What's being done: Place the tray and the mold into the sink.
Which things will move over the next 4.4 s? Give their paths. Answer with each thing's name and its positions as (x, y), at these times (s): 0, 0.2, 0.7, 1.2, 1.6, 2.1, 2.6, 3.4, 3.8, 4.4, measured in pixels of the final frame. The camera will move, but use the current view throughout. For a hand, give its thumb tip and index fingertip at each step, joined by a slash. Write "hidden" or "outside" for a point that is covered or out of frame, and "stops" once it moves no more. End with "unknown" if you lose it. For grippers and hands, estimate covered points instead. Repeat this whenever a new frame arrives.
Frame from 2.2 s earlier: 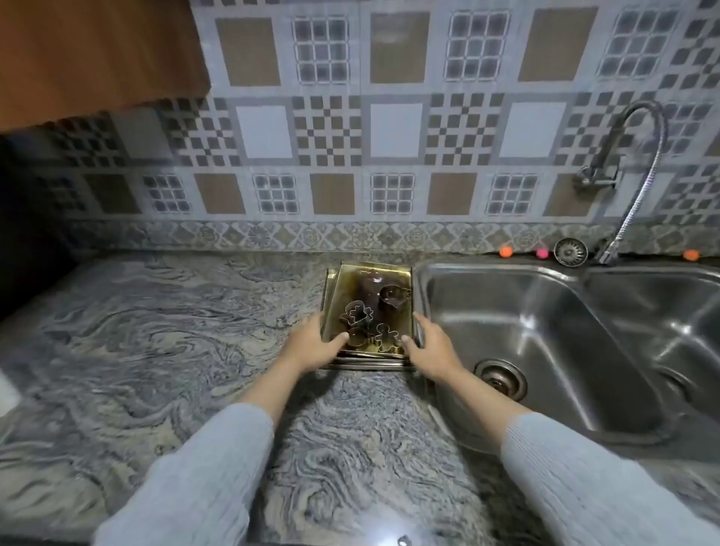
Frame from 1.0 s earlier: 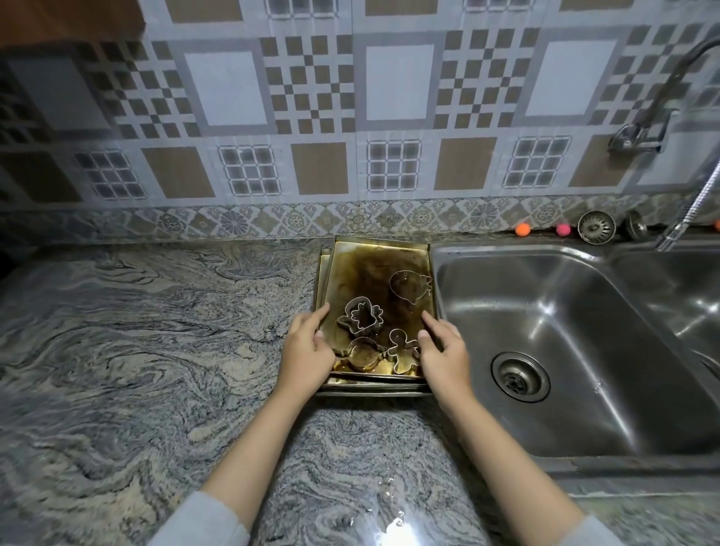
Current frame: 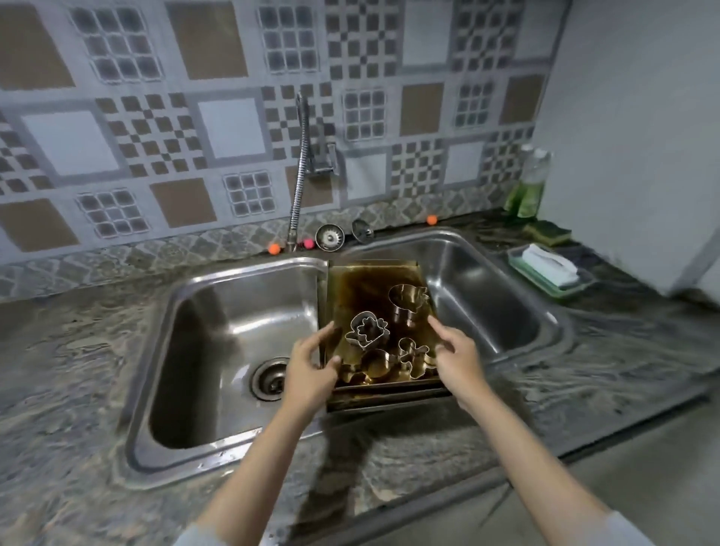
stained metal baking tray: (380, 323) (416, 313) (426, 297) (422, 313) stops
ghost-shaped metal cookie cutter: (367, 330) (405, 316) (418, 302) (415, 320) (418, 326) (422, 325) (423, 321) (453, 340) (458, 339) (466, 338)
round metal cookie cutter: (377, 365) (415, 346) (428, 323) (426, 339) (427, 347) (427, 347) (427, 344) hidden hidden (433, 365)
gingerbread man cookie cutter: (414, 357) (447, 340) (452, 317) (446, 331) (447, 339) (447, 339) (450, 333) (490, 346) (483, 357) (485, 350)
oval metal cookie cutter: (408, 302) (439, 293) (442, 282) (435, 298) (439, 301) (439, 310) (442, 315) hidden hidden (496, 344)
left hand: (339, 355)/(340, 318) (380, 341)/(378, 306) (401, 325)/(393, 300) (402, 345)/(393, 323) (410, 335)/(395, 322) (427, 342)/(419, 331) (424, 336)/(418, 332) (446, 366)/(442, 360) (443, 373)/(441, 352) (428, 343)/(418, 329)
right hand: (440, 348)/(429, 314) (472, 335)/(460, 305) (465, 314)/(456, 295) (461, 328)/(451, 311) (459, 320)/(453, 308) (450, 336)/(435, 318) (452, 329)/(442, 327) (488, 342)/(480, 345) (486, 350)/(480, 352) (468, 338)/(456, 329)

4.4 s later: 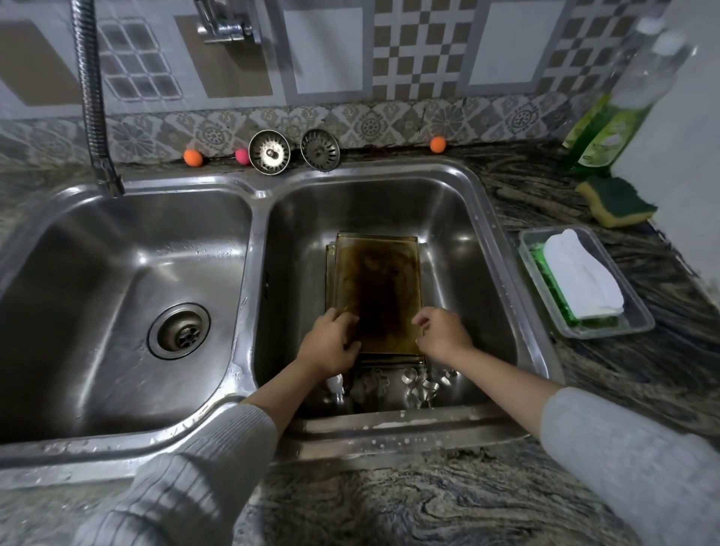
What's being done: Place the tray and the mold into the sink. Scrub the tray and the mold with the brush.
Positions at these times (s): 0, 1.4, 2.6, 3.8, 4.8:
stained metal baking tray: (378, 294) (384, 287) (404, 294) (397, 275) (368, 249)
white scrub brush with green bristles: (581, 276) (567, 268) (419, 233) (421, 230) (445, 226)
left hand: (359, 341)/(357, 313) (341, 308)/(327, 266) (350, 294)/(342, 253) (347, 277)/(337, 233) (299, 272)/(289, 235)
right hand: (422, 341)/(409, 325) (570, 269)/(582, 238) (427, 207)/(430, 182) (431, 209)/(430, 190) (433, 246)/(436, 214)

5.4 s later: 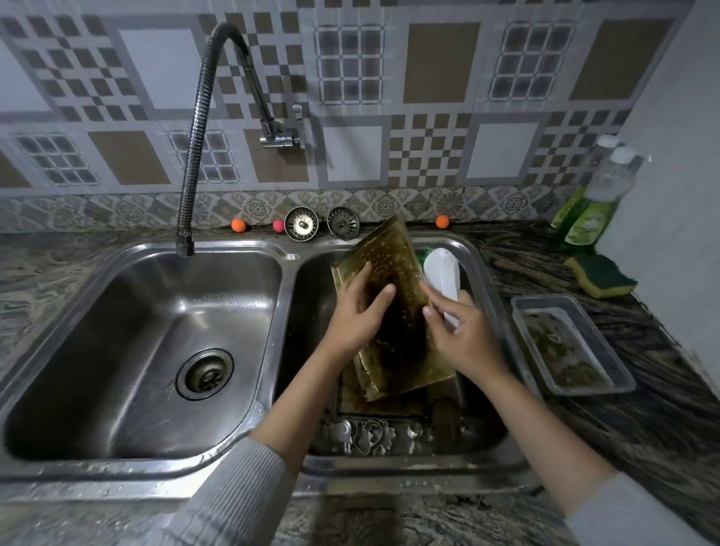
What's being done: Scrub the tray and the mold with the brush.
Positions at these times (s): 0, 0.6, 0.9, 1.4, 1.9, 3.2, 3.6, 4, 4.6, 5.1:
stained metal baking tray: (394, 313) (381, 327) (375, 327) (400, 349) (388, 327) (395, 332) (411, 344) (422, 347) (362, 324) (248, 316)
white scrub brush with green bristles: (443, 284) (418, 294) (411, 303) (400, 297) (428, 299) (555, 323) (547, 338) (560, 335) stops
left hand: (396, 282)/(371, 263) (383, 272)/(350, 230) (363, 275)/(346, 242) (360, 298)/(347, 259) (338, 291)/(323, 254) (380, 286)/(370, 252) (410, 295)/(406, 260) (423, 288)/(412, 254) (351, 265)/(329, 243) (204, 325)/(213, 319)
right hand: (427, 311)/(422, 283) (407, 334)/(396, 316) (390, 345)/(391, 308) (395, 287)/(409, 250) (421, 286)/(439, 254) (540, 303)/(551, 278) (539, 327)/(550, 304) (492, 330)/(497, 300) (395, 318)/(394, 296) (278, 305)/(284, 293)

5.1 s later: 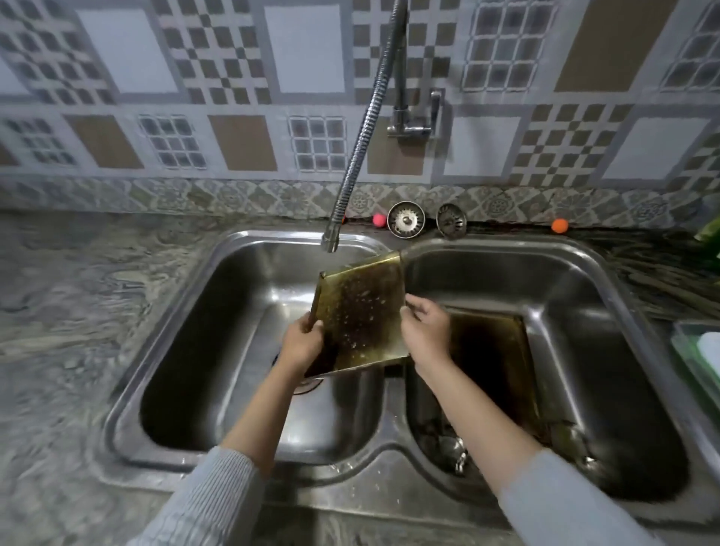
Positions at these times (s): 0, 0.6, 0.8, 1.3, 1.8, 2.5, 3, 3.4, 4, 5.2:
stained metal baking tray: (360, 315) (301, 363) (307, 365) stops
stained metal baking tray: (489, 369) (489, 369) (489, 369) (495, 369) (490, 369) (527, 321) (570, 347) (567, 342) (514, 302) (564, 325)
white scrub brush with green bristles: (708, 355) (708, 355) (708, 355) (708, 355) (711, 368) (704, 328) (569, 292) (549, 296) (521, 342) (609, 294)
left hand: (319, 322)/(324, 315) (280, 355)/(277, 354) (306, 325)/(296, 320) (471, 358)/(466, 358) (454, 370)/(450, 366) (489, 330)/(497, 285) (511, 338)/(524, 291) (511, 327)/(520, 284) (464, 301)/(457, 268) (580, 266)/(556, 241)
right hand: (404, 308)/(406, 295) (317, 364)/(331, 357) (343, 329)/(343, 321) (632, 341)/(636, 320) outside outside (622, 272)/(623, 246) (596, 280)/(591, 263) (560, 329)/(563, 296) (603, 318)/(607, 286)

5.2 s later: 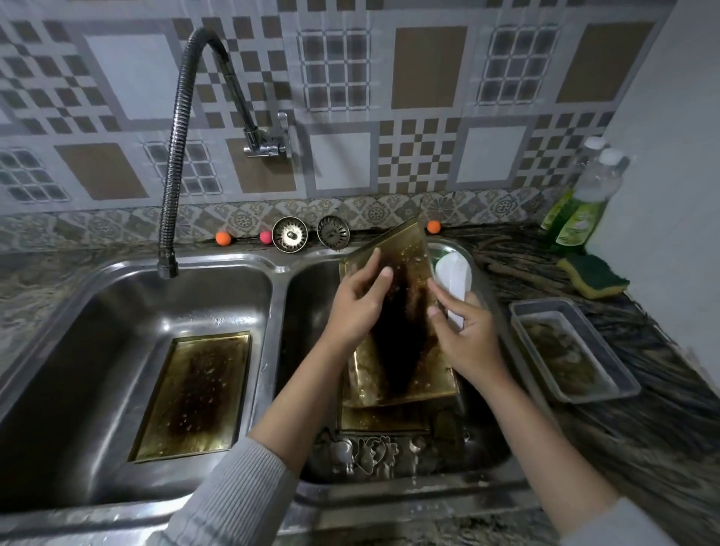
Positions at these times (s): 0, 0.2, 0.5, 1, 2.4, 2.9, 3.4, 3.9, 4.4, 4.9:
stained metal baking tray: (396, 321) (388, 336) (386, 348) (399, 345) (378, 313) (366, 327) (380, 344) (374, 338) (232, 338) (191, 387)
white scrub brush with green bristles: (453, 286) (435, 298) (421, 307) (427, 308) (358, 365) (429, 313) (447, 325) (455, 330) (346, 345) (313, 352)
left hand: (394, 266)/(385, 245) (411, 250)/(413, 244) (390, 263)/(386, 262) (361, 285)/(364, 262) (330, 267)/(322, 239) (346, 267)/(338, 241) (397, 270)/(400, 253) (320, 348)/(329, 325) (170, 357)/(172, 329) (140, 393)/(153, 378)
right hand: (430, 310)/(429, 281) (418, 330)/(407, 299) (401, 344)/(389, 317) (422, 304)/(437, 270) (354, 358)/(379, 312) (390, 340)/(405, 295) (411, 354)/(417, 321) (421, 344)/(427, 321) (342, 345)/(350, 316) (318, 352)/(333, 317)

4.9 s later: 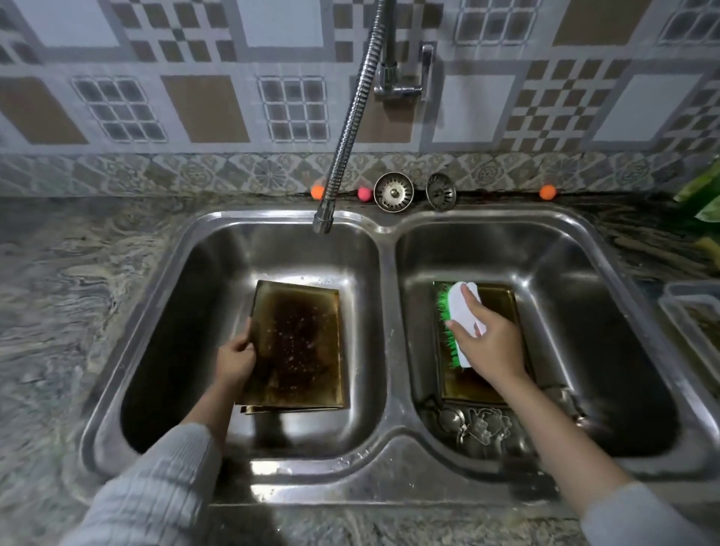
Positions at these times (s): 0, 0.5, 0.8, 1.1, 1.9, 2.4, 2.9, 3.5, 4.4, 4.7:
stained metal baking tray: (481, 343) (481, 343) (496, 342) (492, 342) (555, 304) (569, 300) (641, 287) (648, 259) (603, 245) (547, 243)
white scrub brush with green bristles: (461, 323) (501, 323) (548, 325) (608, 322) outside outside (605, 275) (581, 271) (556, 279) (685, 244)
left hand: (252, 348)/(259, 333) (379, 272)/(371, 262) (460, 334)/(454, 333) (440, 340)/(436, 335) (493, 302)/(485, 259) (498, 303)/(492, 251) (548, 287)/(567, 234) (543, 267)/(557, 219) (499, 245)/(506, 204) (445, 238)/(446, 197)
right hand: (448, 321)/(463, 285) (489, 318)/(508, 283) (536, 319)/(555, 285) (595, 317)/(612, 280) (703, 320)/(714, 280) (716, 309)/outside (600, 266)/(627, 226) (576, 269)/(608, 224) (556, 266)/(571, 217) (656, 251)/(693, 205)

